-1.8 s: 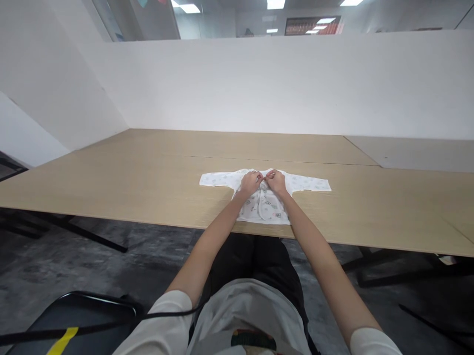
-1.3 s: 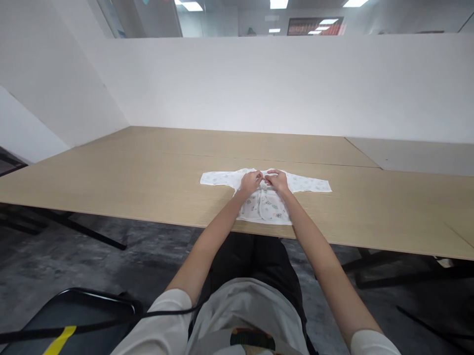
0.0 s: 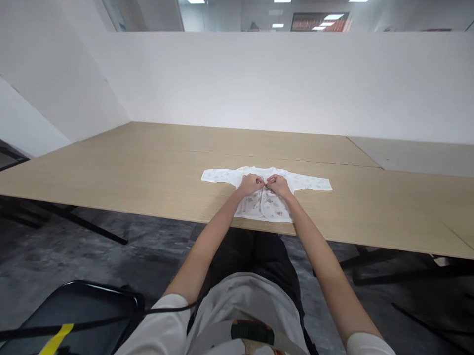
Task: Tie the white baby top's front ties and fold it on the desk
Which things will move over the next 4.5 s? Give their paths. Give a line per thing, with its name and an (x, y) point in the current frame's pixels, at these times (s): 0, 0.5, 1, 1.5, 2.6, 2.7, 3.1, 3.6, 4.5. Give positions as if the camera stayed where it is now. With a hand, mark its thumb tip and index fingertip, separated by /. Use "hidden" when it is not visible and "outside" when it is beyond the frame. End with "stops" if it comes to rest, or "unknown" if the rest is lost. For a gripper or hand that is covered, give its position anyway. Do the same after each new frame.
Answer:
left hand: (263, 184)/(263, 186) (266, 182)/(266, 184) (263, 197)/(261, 198) (263, 197)/(261, 197) (257, 175)/(264, 173) (259, 175)/(265, 173) (264, 176)/(265, 175) stops
right hand: (267, 187)/(267, 182) (267, 180)/(269, 176) (265, 196)/(271, 197) (265, 200)/(272, 200) (260, 175)/(265, 176) (262, 176)/(265, 176) (270, 177)/(267, 177) (267, 175)/(266, 179) (266, 177)/(264, 179)

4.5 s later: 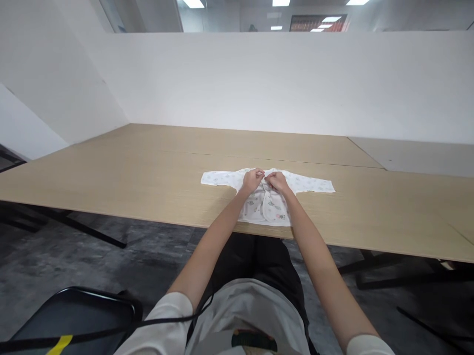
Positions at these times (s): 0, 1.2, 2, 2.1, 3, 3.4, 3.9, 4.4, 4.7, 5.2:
left hand: (263, 175)/(265, 174) (265, 189)/(268, 189) (263, 187)/(266, 184) (264, 186)/(266, 182) (265, 196)/(270, 188) stops
right hand: (267, 179)/(265, 181) (270, 189)/(272, 192) (268, 190)/(268, 191) (268, 190)/(268, 190) (265, 194)/(272, 196) (269, 200)/(273, 200) (270, 200)/(275, 200) (269, 201)/(270, 201) stops

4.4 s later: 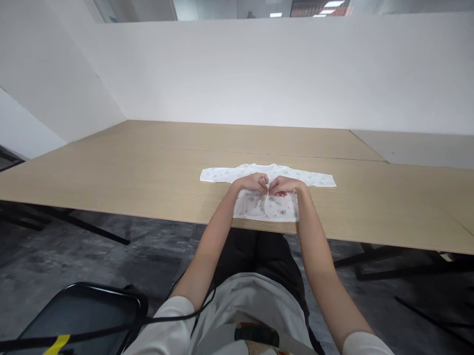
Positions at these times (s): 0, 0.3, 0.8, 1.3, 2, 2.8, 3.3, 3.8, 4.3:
white patterned baby top: (267, 191) (267, 191) (266, 192) (266, 192) (268, 191) (266, 191) (272, 142) (275, 186) (275, 187)
left hand: (266, 195)/(269, 184) (264, 195)/(267, 185) (266, 194)/(269, 184) (264, 195)/(271, 186) (266, 193)/(270, 189) (237, 174)/(236, 166) (218, 132)/(211, 133) (208, 183)/(209, 181) (210, 185)/(210, 180)
right hand: (270, 196)/(270, 197) (269, 196)/(270, 196) (268, 196)/(272, 196) (268, 197)/(275, 195) (268, 196)/(278, 194) (319, 176)/(320, 174) (367, 130)/(365, 130) (354, 197)/(352, 195) (350, 183)/(354, 177)

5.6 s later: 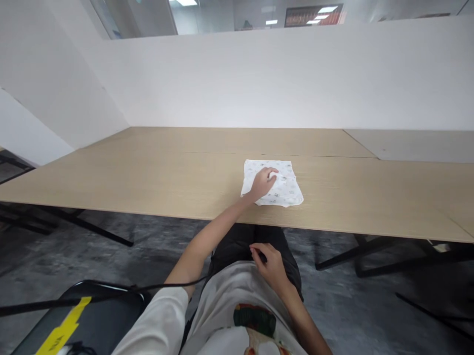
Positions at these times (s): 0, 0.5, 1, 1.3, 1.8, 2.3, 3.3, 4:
left hand: (273, 177)/(278, 173) (242, 193)/(249, 190) (243, 195)/(247, 196) (233, 196)/(243, 195) (240, 172)/(245, 172) (236, 169)/(241, 169) (237, 172)/(240, 170) (239, 175)/(243, 175)
right hand: (255, 250)/(249, 249) (301, 219)/(296, 214) (301, 202)/(295, 200) (306, 197)/(303, 190) (288, 180)/(287, 177) (288, 173)/(290, 171) (289, 177)/(287, 174) (290, 178)/(287, 177)

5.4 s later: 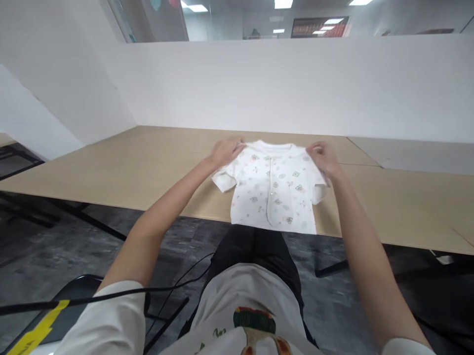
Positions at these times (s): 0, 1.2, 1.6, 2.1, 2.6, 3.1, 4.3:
white patterned baby top: (272, 185) (267, 194) stops
left hand: (244, 147)/(243, 146) (211, 169)/(207, 169) (257, 171)/(257, 174) (262, 177)/(264, 176) (261, 177)/(262, 178) (262, 175)/(263, 177) (262, 184)/(261, 185)
right hand: (306, 151)/(308, 152) (329, 174)/(327, 171) (274, 173)/(271, 175) (267, 177)/(264, 177) (267, 178)/(265, 179) (269, 177)/(266, 179) (267, 186)/(267, 187)

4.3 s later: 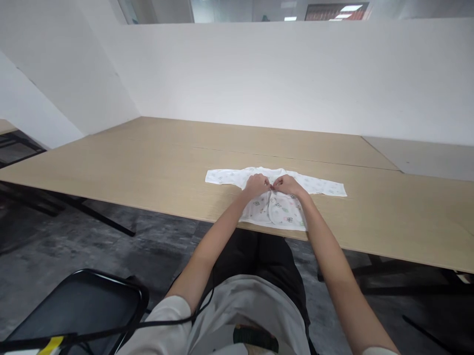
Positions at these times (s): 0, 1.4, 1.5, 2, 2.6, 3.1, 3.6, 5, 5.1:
left hand: (268, 185)/(268, 186) (275, 186)/(273, 188) (276, 185)/(273, 188) (273, 200)/(271, 200) (272, 201)/(270, 202) (273, 202)/(273, 201) (274, 203)/(274, 201) (270, 178)/(273, 177) (270, 177)/(273, 177)
right hand: (274, 188)/(274, 189) (273, 184)/(274, 181) (273, 183)/(274, 181) (274, 191)/(278, 193) (274, 203)/(280, 203) (276, 202)/(280, 202) (275, 201)/(281, 202) (275, 181)/(273, 179) (275, 181)/(273, 178)

